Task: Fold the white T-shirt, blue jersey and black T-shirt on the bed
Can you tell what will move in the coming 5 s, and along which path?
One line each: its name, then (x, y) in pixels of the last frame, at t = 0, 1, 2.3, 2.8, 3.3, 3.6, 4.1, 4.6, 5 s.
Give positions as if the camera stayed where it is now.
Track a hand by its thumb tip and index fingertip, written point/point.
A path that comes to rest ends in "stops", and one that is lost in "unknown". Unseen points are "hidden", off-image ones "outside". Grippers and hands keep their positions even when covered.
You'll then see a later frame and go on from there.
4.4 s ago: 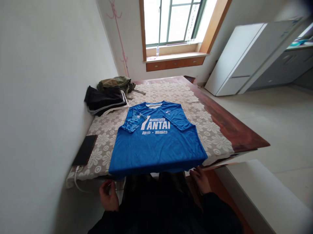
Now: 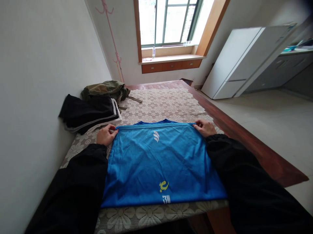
left hand: (118, 130)/(116, 130) (117, 128)/(117, 131) (119, 130)/(118, 127) (118, 131)/(118, 126) (117, 130)/(118, 126) (117, 148)/(116, 140) (96, 194)/(95, 187) (98, 205)/(96, 202) (97, 200)/(98, 200)
right hand: (193, 125)/(195, 126) (196, 127)/(192, 127) (191, 126)/(189, 118) (191, 126)/(189, 118) (190, 125)/(189, 117) (201, 138)/(198, 127) (235, 186)/(232, 182) (235, 196)/(234, 192) (233, 193)/(231, 190)

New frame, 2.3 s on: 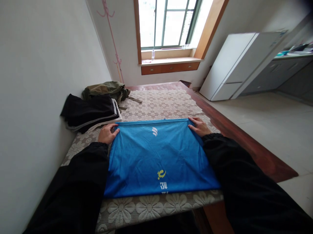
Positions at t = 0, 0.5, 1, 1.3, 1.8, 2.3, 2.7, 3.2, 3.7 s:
blue jersey: (158, 156) (158, 156) (158, 155) (159, 155) (159, 155) (158, 155) (158, 155) (160, 164) (160, 159)
left hand: (119, 129)/(118, 126) (118, 130)/(118, 125) (117, 129)/(118, 125) (117, 146)/(116, 138) (97, 189)/(96, 183) (99, 200)/(97, 197) (98, 195)/(99, 195) (89, 214)/(90, 215) (65, 211)/(62, 200)
right hand: (189, 125)/(187, 117) (189, 125)/(187, 118) (188, 125)/(187, 117) (198, 136)/(195, 126) (229, 181)/(227, 178) (230, 190)/(229, 187) (227, 187)/(226, 185) (240, 198)/(239, 198) (234, 195)/(233, 188)

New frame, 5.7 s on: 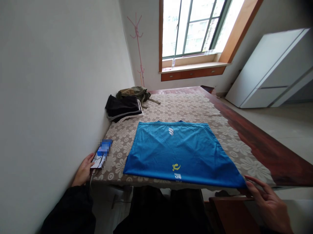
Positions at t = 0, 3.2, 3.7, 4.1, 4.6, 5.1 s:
left hand: (94, 161)/(95, 153) (95, 163)/(95, 153) (97, 160)/(96, 153) (108, 155)/(96, 146) (108, 149)/(98, 142) (108, 150)/(97, 143)

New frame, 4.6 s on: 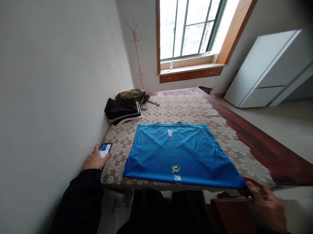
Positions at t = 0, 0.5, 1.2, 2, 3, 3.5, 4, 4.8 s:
blue jersey: (175, 155) (175, 154) (175, 154) (175, 153) (175, 157) (175, 157) (177, 163) (172, 147)
left hand: (107, 153)/(97, 146) (108, 153)/(97, 147) (110, 156)/(108, 150) (129, 175)/(127, 175) (125, 177)/(121, 178) (124, 180)/(124, 172) (113, 176)/(115, 176) (135, 134)/(134, 134)
right hand: (245, 181)/(245, 179) (245, 181)/(244, 179) (244, 182)/(244, 180) (239, 184)/(244, 184) (247, 188)/(252, 187) (252, 189)/(250, 182) (276, 194)/(274, 194) (212, 134)/(212, 135)

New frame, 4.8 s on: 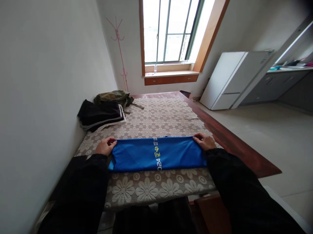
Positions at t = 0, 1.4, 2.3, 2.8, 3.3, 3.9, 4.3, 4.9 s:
blue jersey: (157, 153) (158, 152) (158, 153) (157, 153) (158, 154) (158, 155) (159, 165) (159, 165)
left hand: (117, 142)/(116, 142) (118, 142)/(117, 140) (111, 170)/(109, 172) (115, 169)/(110, 174) (114, 169)/(109, 175) (112, 172)/(106, 179) (109, 186)/(102, 194) (152, 168)/(151, 156)
right hand: (194, 137)/(194, 138) (193, 138)/(193, 138) (208, 162)/(209, 163) (205, 161)/(208, 162) unknown

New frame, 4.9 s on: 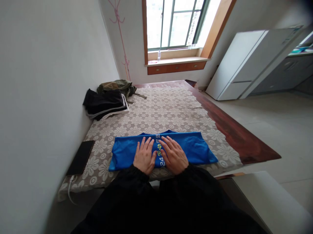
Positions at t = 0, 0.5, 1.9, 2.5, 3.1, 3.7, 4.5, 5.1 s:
left hand: (154, 152)/(153, 142) (155, 151)/(153, 139) (125, 147)/(119, 139) (123, 146)/(115, 138) (123, 146)/(115, 138) (123, 146)/(115, 138) (115, 154)/(112, 146) (113, 174)/(112, 166)
right hand: (162, 151)/(159, 142) (160, 150)/(158, 138) (194, 143)/(198, 134) (196, 142)/(200, 133) (196, 142)/(200, 133) (196, 142)/(200, 133) (196, 143)/(199, 134) (200, 142)/(202, 133)

